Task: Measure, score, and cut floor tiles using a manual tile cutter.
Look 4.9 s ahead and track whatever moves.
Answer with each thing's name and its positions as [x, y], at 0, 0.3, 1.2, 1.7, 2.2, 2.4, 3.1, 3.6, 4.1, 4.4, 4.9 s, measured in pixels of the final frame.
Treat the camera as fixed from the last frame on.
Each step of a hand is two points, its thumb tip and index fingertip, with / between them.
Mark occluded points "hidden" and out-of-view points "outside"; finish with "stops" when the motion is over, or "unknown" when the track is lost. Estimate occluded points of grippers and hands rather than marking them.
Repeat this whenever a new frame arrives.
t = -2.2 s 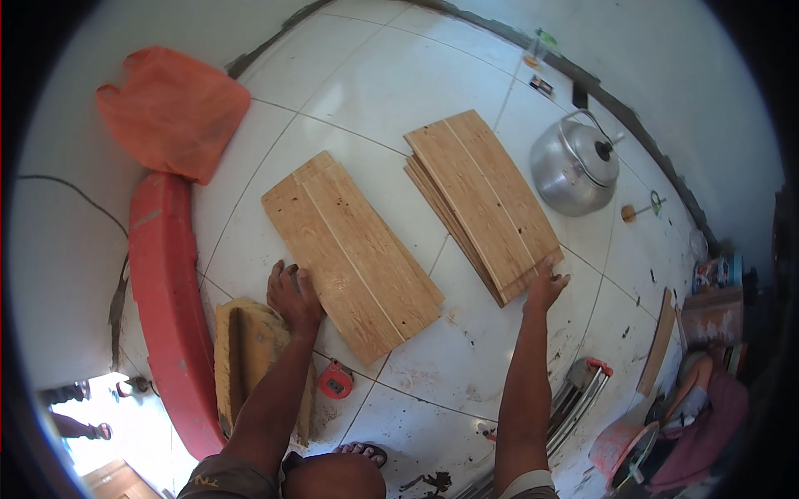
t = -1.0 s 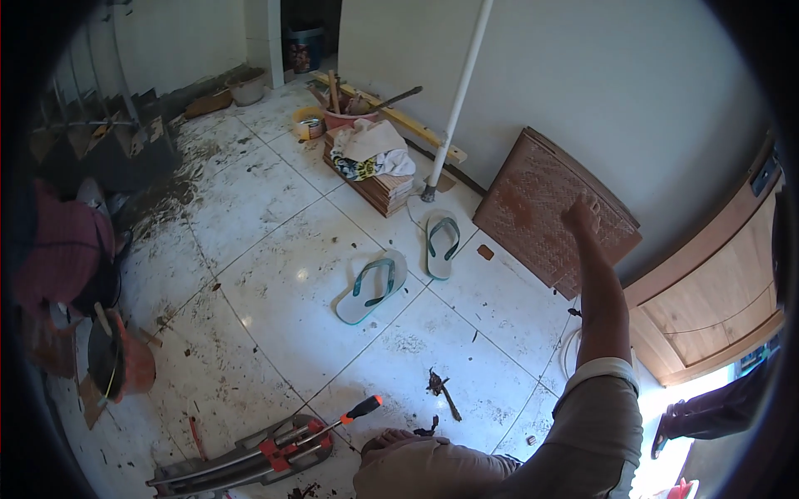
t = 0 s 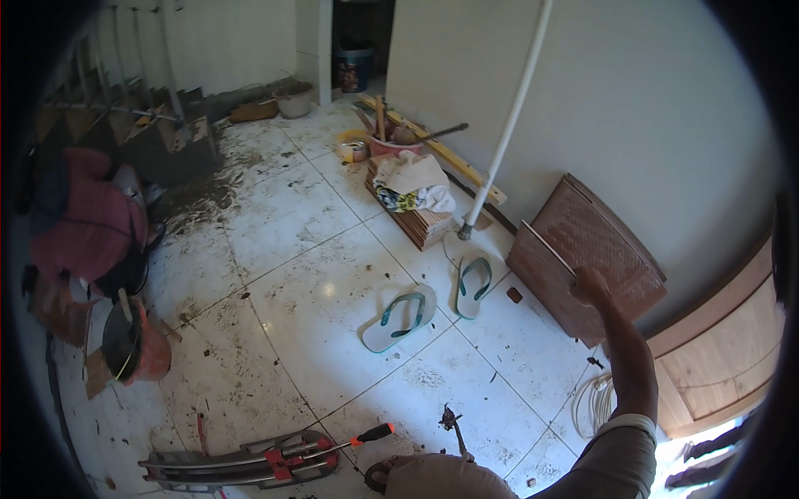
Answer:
large square wood-look tile: [556, 284] [515, 314] hidden outside outside outside outside outside outside outside outside
manual tile cutter with red carriage: [240, 464] [240, 464] [240, 464] [240, 464] [240, 464] [240, 464] [240, 464] [240, 464] [240, 464] [240, 464] [222, 459]
right hand: [576, 288]/[577, 277] [559, 293]/[553, 272] outside/[142, 495] outside [242, 488]/[258, 484] [244, 483]/[259, 479] outside/[242, 498] outside outside outside [240, 449]/[257, 448]

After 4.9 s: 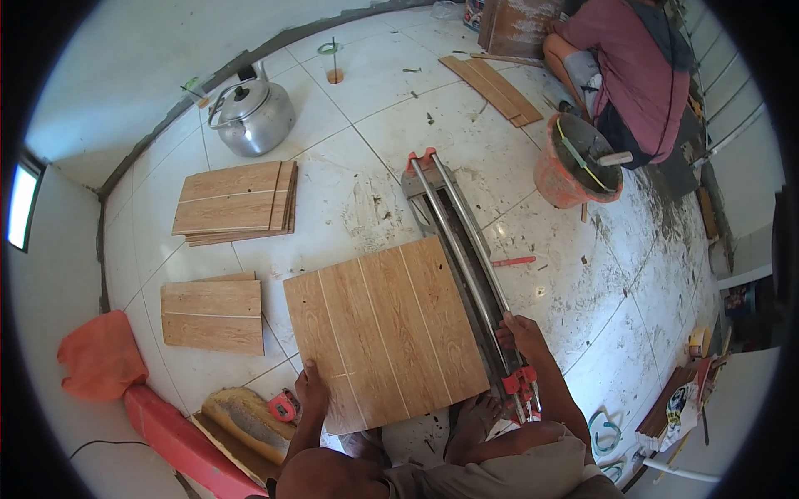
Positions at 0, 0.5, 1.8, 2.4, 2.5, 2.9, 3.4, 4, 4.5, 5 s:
large square wood-look tile: [385, 333] [411, 296] [458, 260] [459, 259] [459, 260] [458, 258] [459, 261] [457, 262] [473, 254] [469, 260]
manual tile cutter with red carriage: [472, 274] [468, 270] [468, 270] [468, 270] [468, 270] [468, 270] [468, 270] [468, 270] [468, 270] [456, 283]
left hand: [310, 360]/[320, 373] [326, 321]/[338, 338] [398, 302]/[389, 315] [396, 304]/[394, 305] [396, 304]/[395, 305] [398, 303]/[398, 307] [400, 301]/[399, 303] [398, 304]/[398, 306] [394, 303]/[394, 307] [393, 299]/[393, 303]
right hand: [509, 313]/[503, 326] [517, 297]/[514, 306] [532, 272]/[536, 282] [532, 269]/[537, 280] [533, 269]/[538, 279] [535, 263]/[539, 278] [534, 264]/[539, 279] [533, 265]/[537, 278] [551, 298]/[561, 293] [541, 444]/[538, 447]

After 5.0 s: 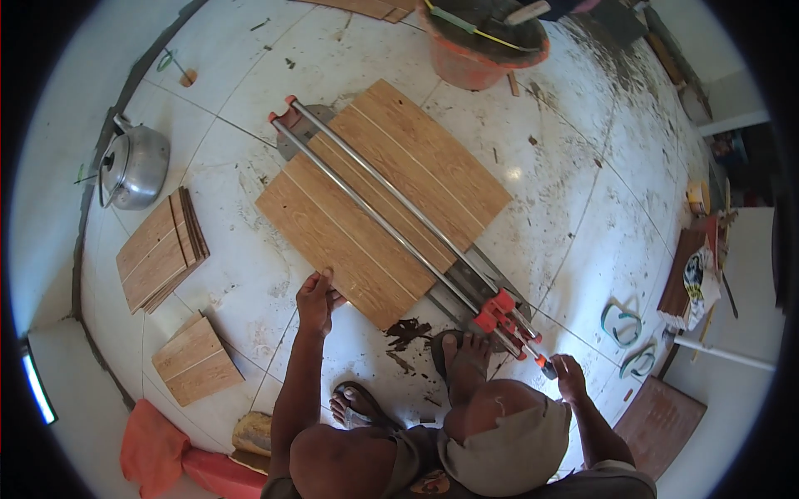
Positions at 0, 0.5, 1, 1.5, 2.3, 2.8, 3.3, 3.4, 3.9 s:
large square wood-look tile: [382, 202] [386, 206] [382, 202] [374, 199] [378, 202] [378, 198] [376, 199] [375, 200] [367, 193]
manual tile cutter with red carriage: [397, 218] [407, 225] [398, 214] [388, 201] [400, 212] [399, 208] [394, 206] [389, 208] [390, 199]
left hand: [329, 272]/[334, 275] [329, 270]/[334, 273] [335, 269]/[340, 269] [332, 264]/[339, 266] [334, 255]/[340, 260] [331, 258]/[336, 263] [330, 263]/[336, 268] [329, 262]/[335, 268] [335, 253]/[339, 254]
right hand: [554, 361]/[553, 362] [545, 364]/[547, 356] [524, 339]/[523, 325] [507, 319]/[509, 306] [369, 160]/[385, 162] [526, 340]/[524, 327] [515, 333]/[517, 319] [497, 312]/[501, 301] [373, 164]/[367, 157]

